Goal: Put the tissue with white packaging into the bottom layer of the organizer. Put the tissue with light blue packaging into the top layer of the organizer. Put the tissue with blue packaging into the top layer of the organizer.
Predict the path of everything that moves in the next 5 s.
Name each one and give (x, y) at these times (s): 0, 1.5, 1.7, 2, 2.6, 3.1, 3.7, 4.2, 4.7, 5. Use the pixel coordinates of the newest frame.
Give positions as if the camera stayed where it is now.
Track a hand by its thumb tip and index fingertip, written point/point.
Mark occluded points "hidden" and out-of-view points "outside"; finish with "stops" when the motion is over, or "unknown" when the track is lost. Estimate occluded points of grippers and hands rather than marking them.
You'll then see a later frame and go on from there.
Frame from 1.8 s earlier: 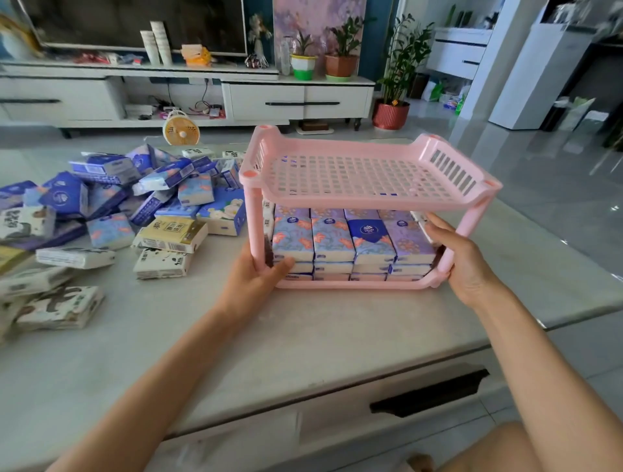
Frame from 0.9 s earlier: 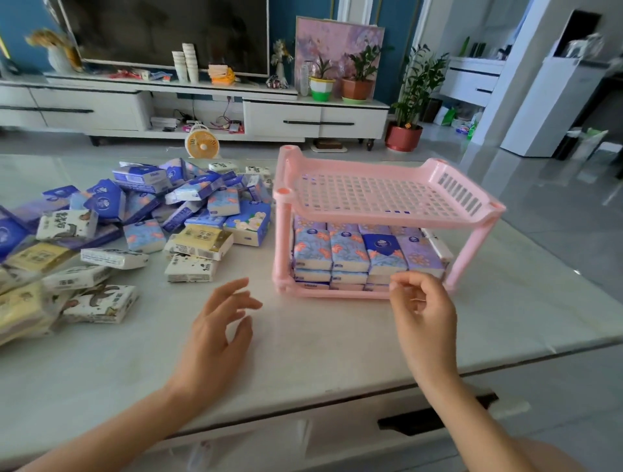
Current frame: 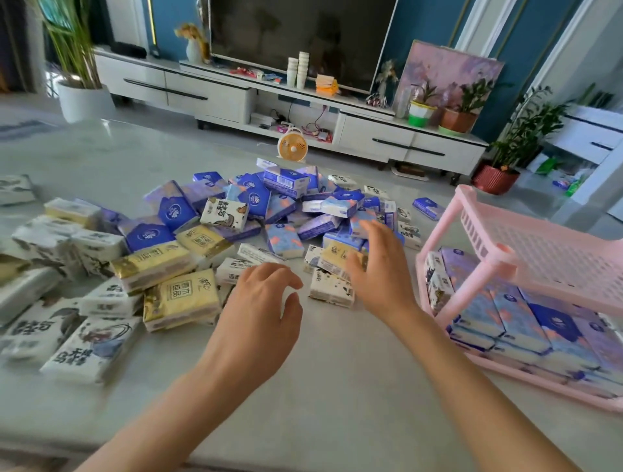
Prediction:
light blue tissue pack with navy top: (331, 205) (363, 363) (368, 373) (385, 399) (439, 418) (488, 230) (491, 226) (499, 228) (510, 218) (510, 218)
light blue floral tissue pack: (363, 223) (411, 428) (413, 423) (433, 436) (545, 443) (532, 242) (542, 236) stops
left hand: (291, 283)/(303, 269) (386, 362)/(386, 326) (381, 403)/(398, 332) (408, 461)/(410, 364) outside/(476, 358) (531, 253)/(496, 209) (507, 242)/(492, 204) (509, 242)/(498, 192) (340, 256)/(369, 249) (244, 266)/(266, 256)
right hand: (351, 249)/(361, 219) (352, 379)/(344, 357) (397, 397)/(390, 338) outside/(404, 375) outside/(512, 403) (534, 259)/(518, 215) (538, 252)/(545, 206) (532, 249)/(535, 221) (553, 270)/(563, 273) (295, 269)/(284, 267)

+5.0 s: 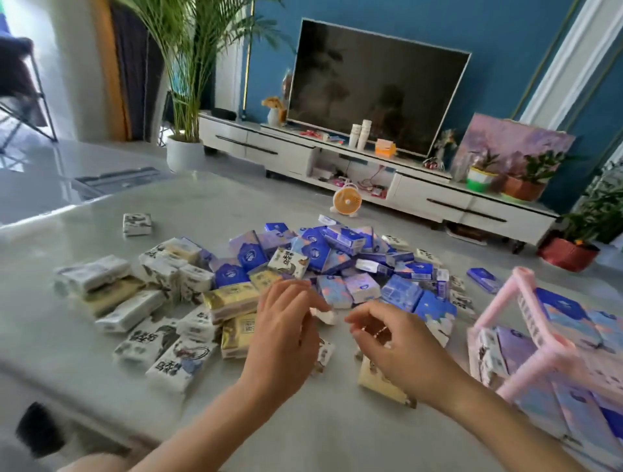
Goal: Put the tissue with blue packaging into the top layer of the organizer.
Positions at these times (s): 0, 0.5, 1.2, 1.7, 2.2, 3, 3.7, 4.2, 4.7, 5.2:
blue tissue pack with navy top: (248, 252) (248, 252) (216, 256) (207, 252) (242, 251) outside outside outside stops
blue and lilac tissue pack: hidden hidden hidden (248, 237) (304, 228) outside outside outside outside outside
left hand: (307, 317)/(325, 310) (217, 254)/(233, 246) (209, 242)/(214, 235) (204, 245)/(201, 235) (239, 258)/(229, 236) outside outside (621, 349)/(580, 294) (603, 346)/(588, 297) (610, 347)/(610, 310)
right hand: (348, 326)/(340, 323) (307, 261)/(294, 228) (213, 247)/(211, 227) (231, 252)/(254, 237) (300, 215)/(315, 201) outside outside outside outside outside

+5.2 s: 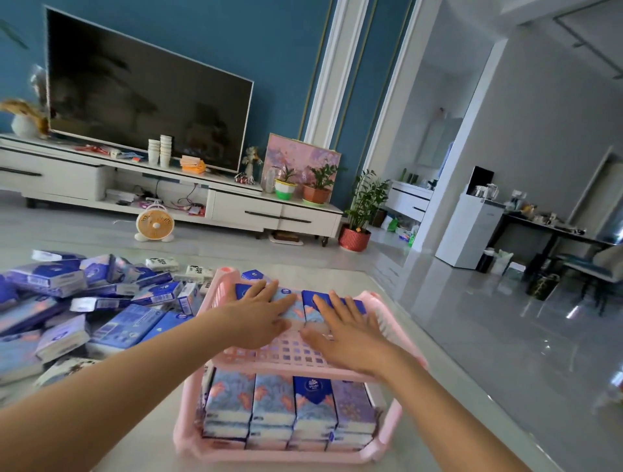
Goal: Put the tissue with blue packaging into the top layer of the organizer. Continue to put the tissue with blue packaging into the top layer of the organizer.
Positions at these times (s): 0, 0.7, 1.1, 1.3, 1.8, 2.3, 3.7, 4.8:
blue tissue pack with navy top: hidden hidden hidden (126, 294) (147, 292) (32, 300) outside (259, 335)
blue and lilac tissue pack: hidden hidden hidden hidden hidden hidden (78, 310) (297, 318)
left hand: (289, 319)/(296, 287) (238, 251)/(250, 224) outside outside outside outside outside (266, 321)/(253, 318)
right hand: (300, 329)/(314, 293) (322, 295)/(330, 261) (84, 341)/(31, 279) (112, 308)/(144, 276) (113, 298)/(150, 284) outside/(47, 303) (99, 286)/(104, 271) (290, 307)/(315, 273)

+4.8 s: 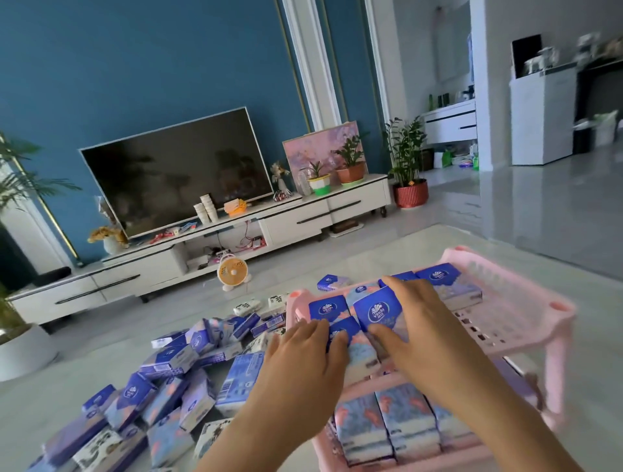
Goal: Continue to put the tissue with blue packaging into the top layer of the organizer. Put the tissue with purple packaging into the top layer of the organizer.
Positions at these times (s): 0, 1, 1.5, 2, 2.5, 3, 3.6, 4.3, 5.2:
blue and lilac tissue pack: (382, 316) (387, 340) (397, 339) stops
purple floral tissue pack: hidden hidden hidden hidden hidden (101, 401) (156, 370) outside (321, 347)
purple floral tissue pack: hidden hidden hidden hidden hidden (99, 391) (157, 362) outside (474, 285)
left hand: (349, 336)/(339, 333) (363, 354)/(344, 328) (399, 356)/(367, 300) (391, 334)/(358, 289) outside outside/(97, 467) outside outside (318, 331)/(301, 311)
right hand: (368, 309)/(377, 261) (385, 335)/(374, 323) (428, 303)/(412, 280) (434, 288)/(426, 265) outside (133, 438)/(140, 402) (161, 385)/(175, 352) outside (469, 266)/(468, 226)

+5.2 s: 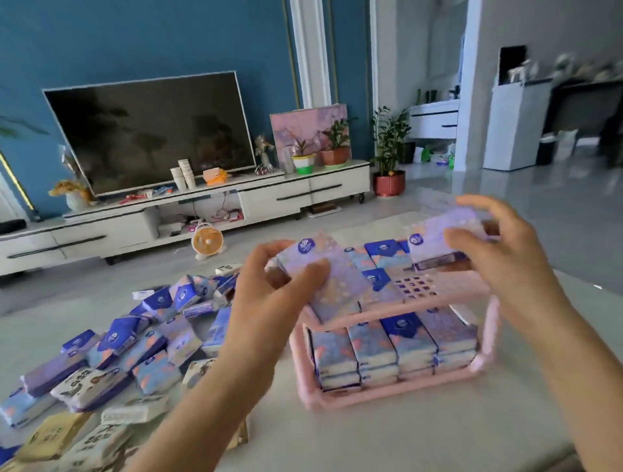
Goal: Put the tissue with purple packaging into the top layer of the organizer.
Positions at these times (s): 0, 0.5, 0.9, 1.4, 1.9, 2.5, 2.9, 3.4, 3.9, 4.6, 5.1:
purple floral tissue pack: (324, 275) (426, 277) (438, 273) (426, 278) stops
purple floral tissue pack: (447, 237) (467, 250) (474, 268) (463, 268) (458, 265) (459, 268) (453, 272) (451, 274) (458, 271) (453, 264) (443, 271)
left hand: (322, 263)/(308, 248) (401, 256)/(391, 258) (431, 269)/(413, 250) (424, 280)/(412, 252) (418, 281)/(408, 252) (428, 276)/(407, 253) (424, 282)/(407, 258) (415, 290)/(409, 261) (427, 247)/(413, 234) (422, 253)/(420, 234) (422, 245)/(418, 232)
right hand: (444, 227)/(448, 194) (465, 232)/(480, 231) (445, 260)/(451, 252) (458, 277)/(460, 265) (456, 270)/(462, 256) (451, 271)/(462, 254) (450, 278)/(462, 283) (439, 276)/(454, 283) (452, 278)/(467, 269) (450, 274)/(460, 266) (431, 289)/(467, 284)

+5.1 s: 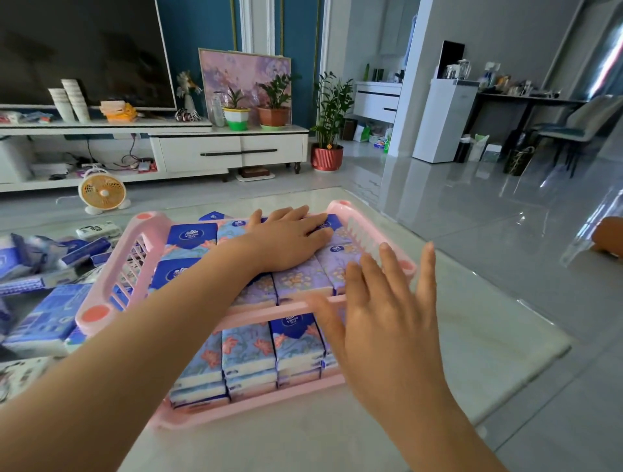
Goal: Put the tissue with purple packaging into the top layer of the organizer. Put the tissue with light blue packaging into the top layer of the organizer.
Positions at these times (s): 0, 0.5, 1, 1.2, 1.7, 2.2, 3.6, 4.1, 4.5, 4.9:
left hand: (328, 226)/(328, 209) (323, 214)/(321, 201) (238, 254)/(229, 221) (255, 267)/(241, 234) (250, 251)/(244, 225) (160, 454)/(190, 383) outside outside outside outside
right hand: (321, 285)/(368, 278) (297, 308)/(355, 287) (286, 233)/(303, 199) (264, 248)/(287, 217) (266, 249)/(272, 220) (188, 258)/(220, 225) outside outside outside outside

